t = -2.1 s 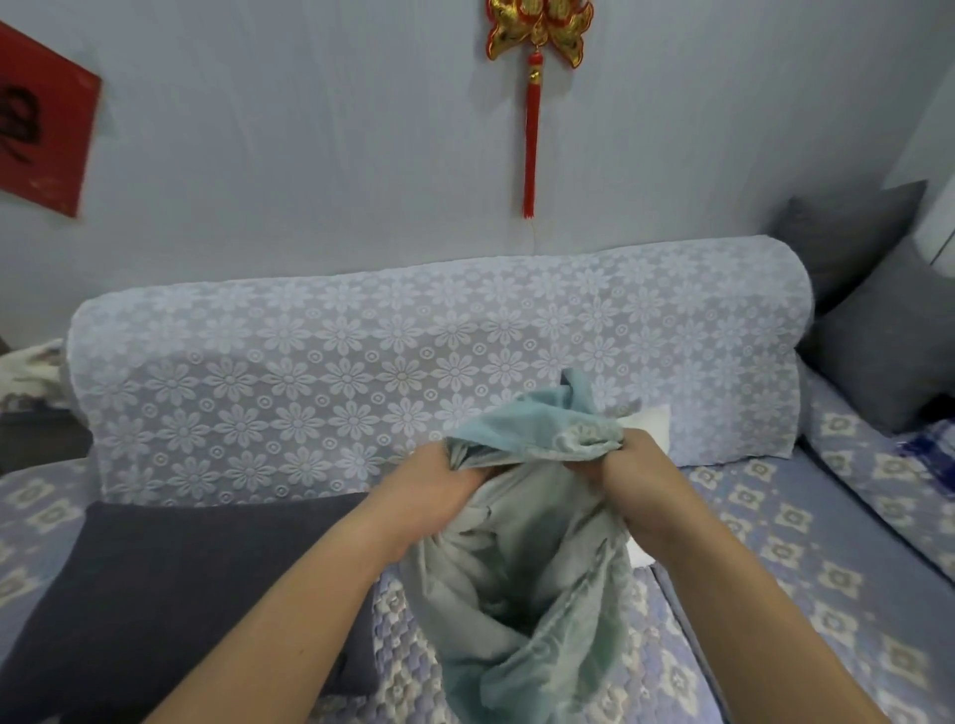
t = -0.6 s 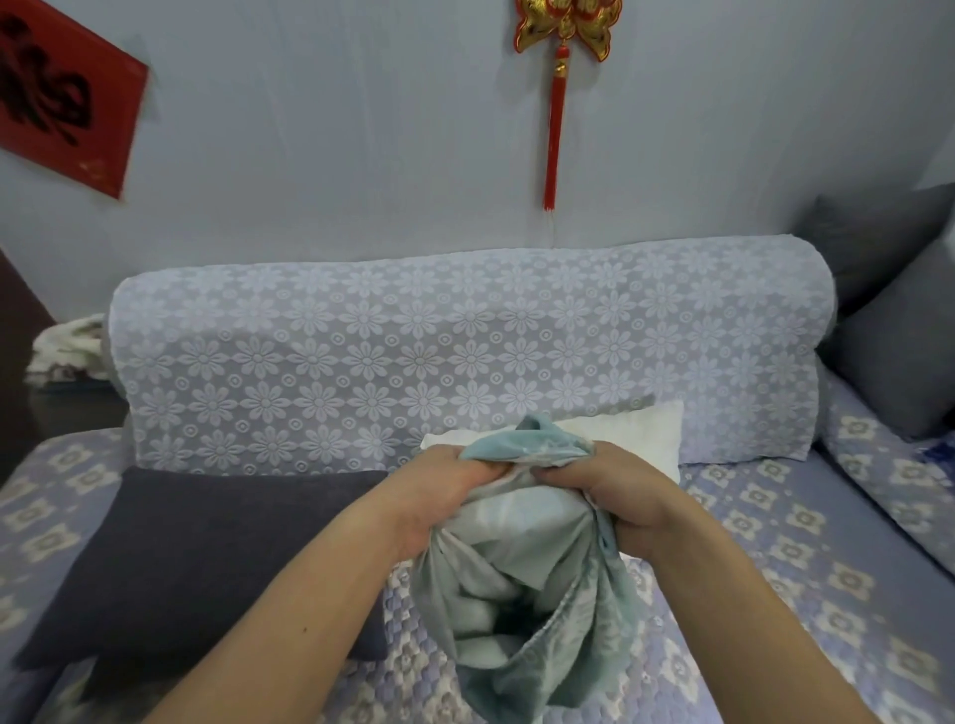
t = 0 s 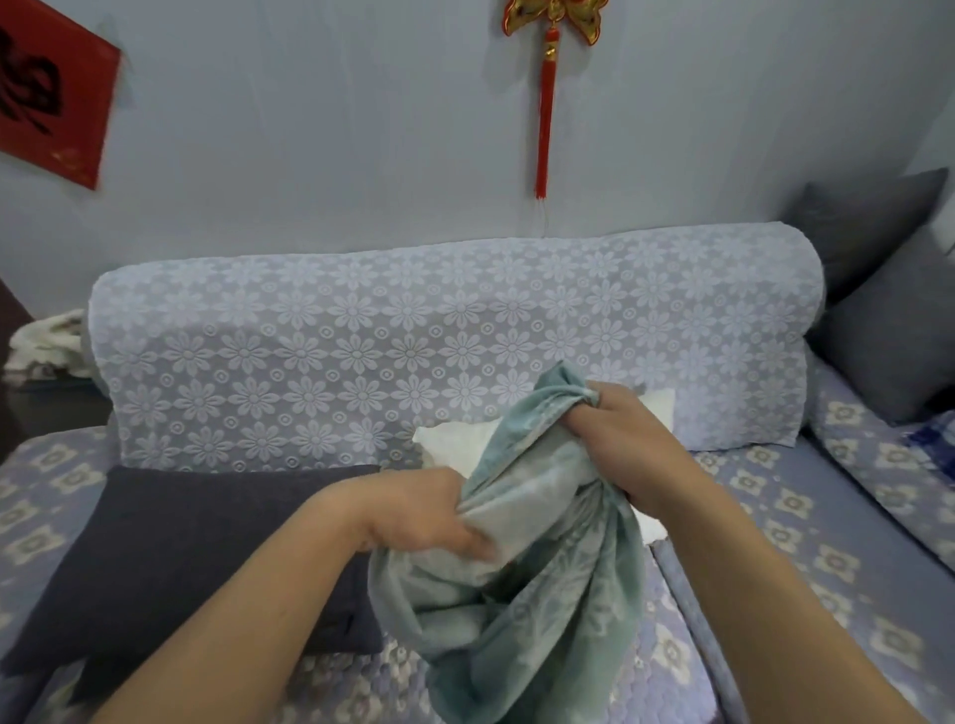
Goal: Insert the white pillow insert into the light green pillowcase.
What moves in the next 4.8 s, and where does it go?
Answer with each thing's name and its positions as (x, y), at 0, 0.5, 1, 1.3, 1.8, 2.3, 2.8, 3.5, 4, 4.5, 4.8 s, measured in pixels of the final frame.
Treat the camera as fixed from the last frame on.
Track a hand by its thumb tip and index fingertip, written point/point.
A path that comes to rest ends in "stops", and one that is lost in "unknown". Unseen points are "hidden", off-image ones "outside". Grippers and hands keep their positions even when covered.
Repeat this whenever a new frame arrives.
light green pillowcase: (530, 560) (513, 502) (517, 511) (503, 495) (498, 568) (507, 609) (525, 585) (507, 584) (533, 561) (540, 553) (575, 559)
left hand: (505, 542)/(487, 534) (509, 451)/(507, 453) (470, 418)/(482, 413) (416, 412)/(421, 416) (416, 506)/(417, 512) (465, 535)/(466, 537) (494, 552)/(508, 538) (497, 496)/(518, 516) (454, 577)/(472, 565) (489, 580)/(452, 497) (537, 559)/(534, 504)
right hand: (550, 396)/(544, 424) (556, 425)/(539, 417) (554, 405)/(560, 419) (540, 404)/(527, 402) (576, 540)/(559, 527) (501, 517)/(504, 513) (537, 526)/(527, 517) (512, 521)/(482, 535) (557, 457)/(523, 457) (577, 463)/(553, 462) (555, 459)/(531, 466)

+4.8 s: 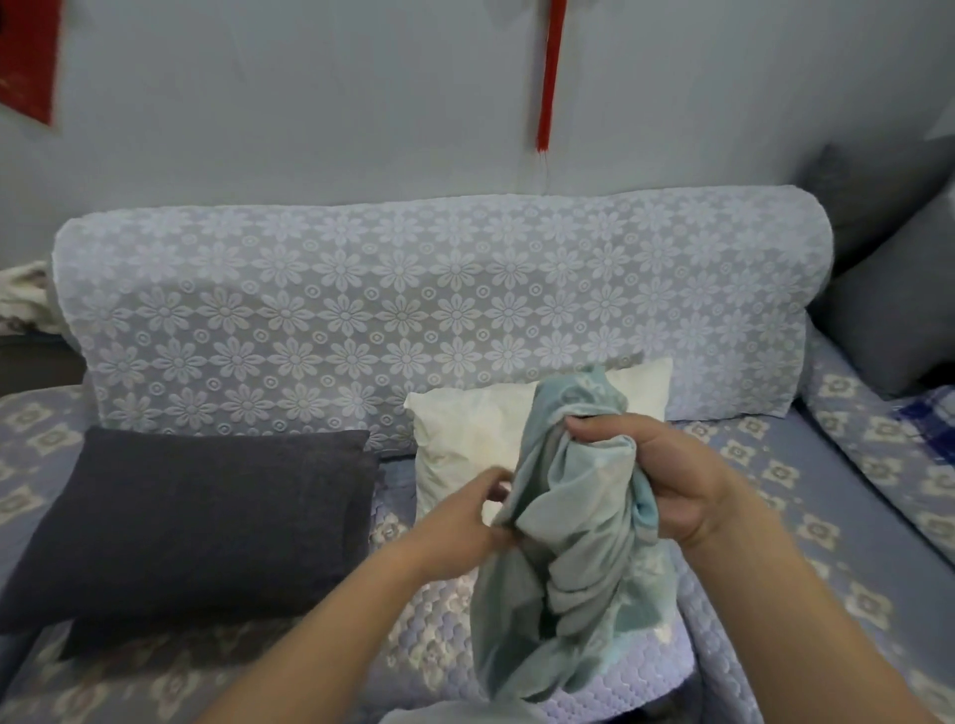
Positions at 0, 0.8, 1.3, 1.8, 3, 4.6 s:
light green pillowcase: (575, 540) (532, 556) (530, 524) (519, 548) (505, 534) (514, 557)
left hand: (533, 536)/(530, 479) (515, 458)/(531, 459) (466, 508)/(484, 498) (479, 565)/(492, 546) (420, 490)/(449, 471) (462, 517)/(484, 481)
right hand: (560, 439)/(532, 444) (537, 466)/(504, 482) (587, 450)/(552, 454) (566, 463)/(554, 439) (534, 503)/(515, 474) (577, 509)/(560, 486)

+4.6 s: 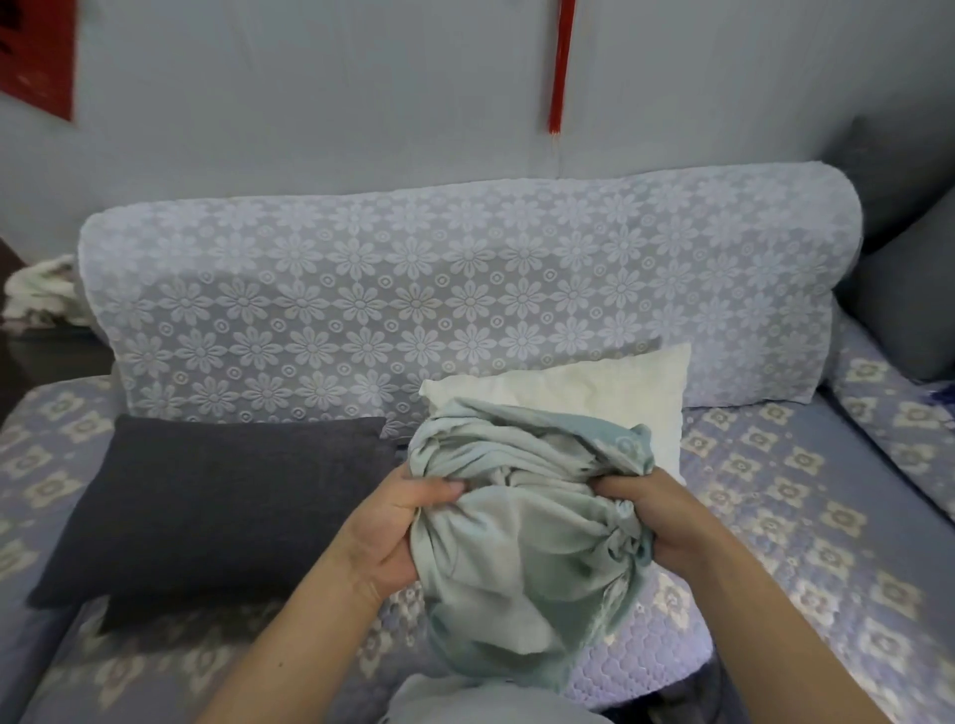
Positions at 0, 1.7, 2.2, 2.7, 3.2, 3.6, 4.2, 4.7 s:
light green pillowcase: (530, 537) (640, 465) (665, 411) (624, 416) (619, 456) (564, 466) (538, 481) (527, 483)
left hand: (477, 496)/(499, 462) (561, 596)/(562, 548) (539, 331)/(529, 330) (462, 357)/(505, 320) (651, 522)/(576, 432) (507, 363)/(519, 362) (465, 409)/(465, 404) (491, 452)/(486, 441)
right hand: (592, 491)/(575, 469) (716, 398)/(681, 401) unknown

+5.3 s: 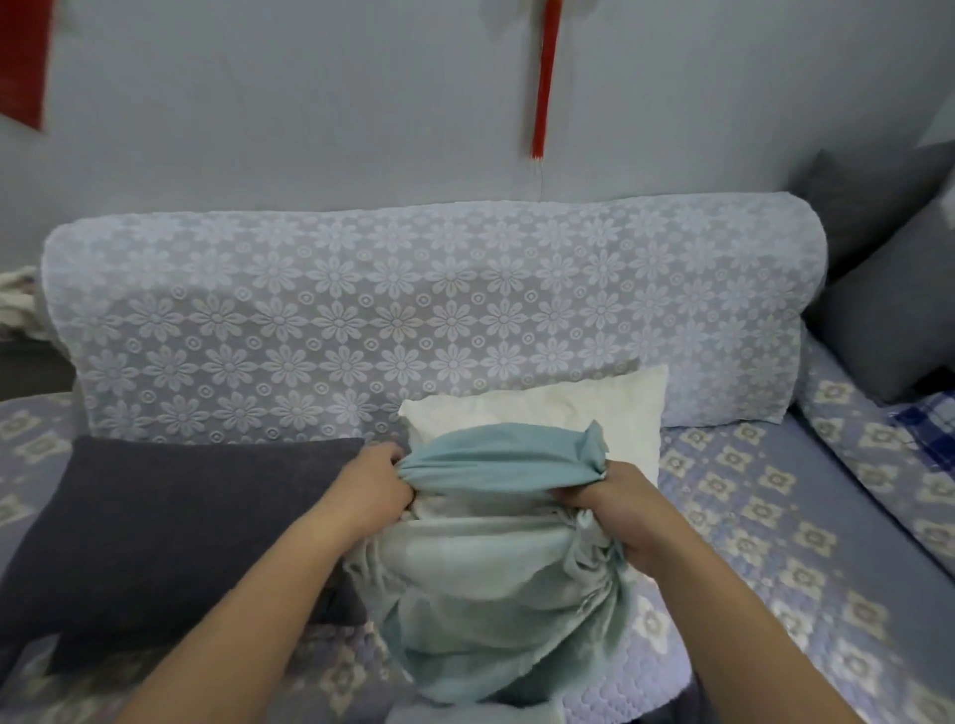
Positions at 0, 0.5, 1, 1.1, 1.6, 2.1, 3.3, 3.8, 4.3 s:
light green pillowcase: (497, 560) (490, 565) (451, 575) (449, 558) (463, 565) (613, 511) (771, 498) (780, 473) (775, 458)
left hand: (400, 484)/(417, 479) (342, 466)/(349, 461) (352, 544)/(399, 538) (346, 503)/(365, 504) (393, 469)/(405, 479) (532, 422)/(542, 429) (691, 520)/(698, 518) (720, 460)/(725, 475) (705, 449)/(702, 455)
right hand: (550, 493)/(547, 476) (550, 550)/(544, 541) (600, 540)/(598, 531) (552, 544)/(543, 539) (518, 567)/(507, 552) (698, 530)/(675, 514) (756, 545)/(754, 523) (744, 464)/(729, 474) (751, 449)/(729, 452)

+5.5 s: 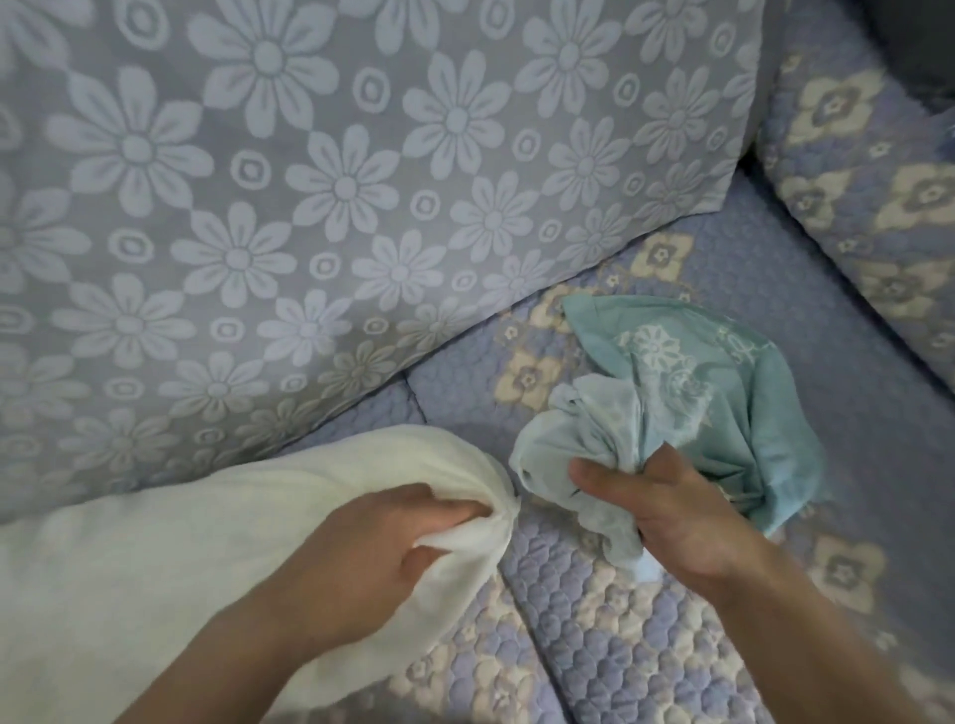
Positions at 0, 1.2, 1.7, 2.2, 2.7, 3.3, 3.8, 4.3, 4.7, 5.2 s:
light green pillowcase: (671, 425) (583, 481) (552, 496) (466, 578) hidden hidden hidden outside outside (840, 624)
white pillow insert: (224, 575) (203, 584) (180, 601) (148, 613) outside outside outside outside (400, 550) (489, 470)
left hand: (449, 534)/(497, 486) (440, 467)/(464, 490) (411, 482)/(448, 480) (274, 564)/(333, 563) outside unknown
right hand: (571, 468)/(555, 441) (515, 553)/(481, 525) (455, 552)/(474, 523) (494, 638)/(432, 576) unknown

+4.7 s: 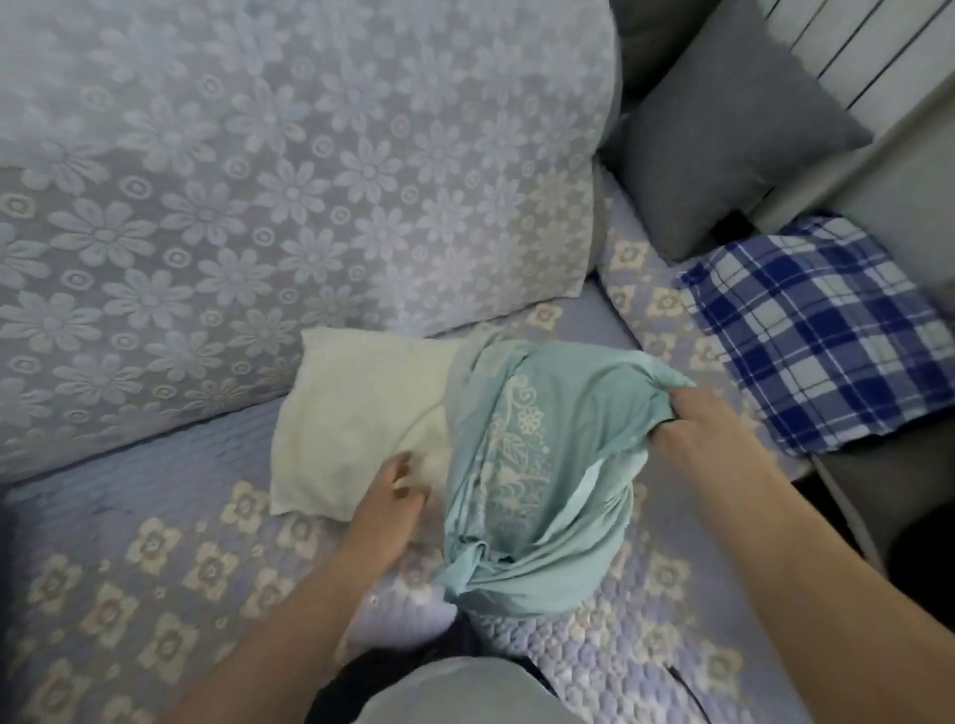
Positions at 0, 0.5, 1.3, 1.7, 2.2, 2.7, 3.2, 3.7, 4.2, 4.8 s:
light green pillowcase: (549, 470) (612, 502) (625, 487) (615, 489) (607, 476) (610, 477) (607, 487) (605, 486) (598, 497) (595, 485)
white pillow insert: (380, 425) (452, 428) (495, 427) (490, 432) (482, 424) (480, 426) (490, 427) (490, 428) (486, 431) (476, 420)
left hand: (423, 482)/(413, 461) (527, 514)/(519, 523) (558, 462)/(560, 470) (571, 477)/(578, 489) (579, 485)/(584, 516) (564, 473)/(572, 482) (571, 488)/(584, 518) (578, 487)/(592, 507) (566, 498)/(572, 524) (465, 478)/(460, 497)
right hand: (660, 396)/(646, 392) (674, 446)/(659, 444) (644, 573)/(657, 554) (628, 560)/(624, 583) (586, 542)/(584, 529) (600, 597)/(590, 537) (607, 555)/(600, 557) (583, 542)/(591, 536) (592, 524)/(563, 534) (654, 518)/(648, 532)

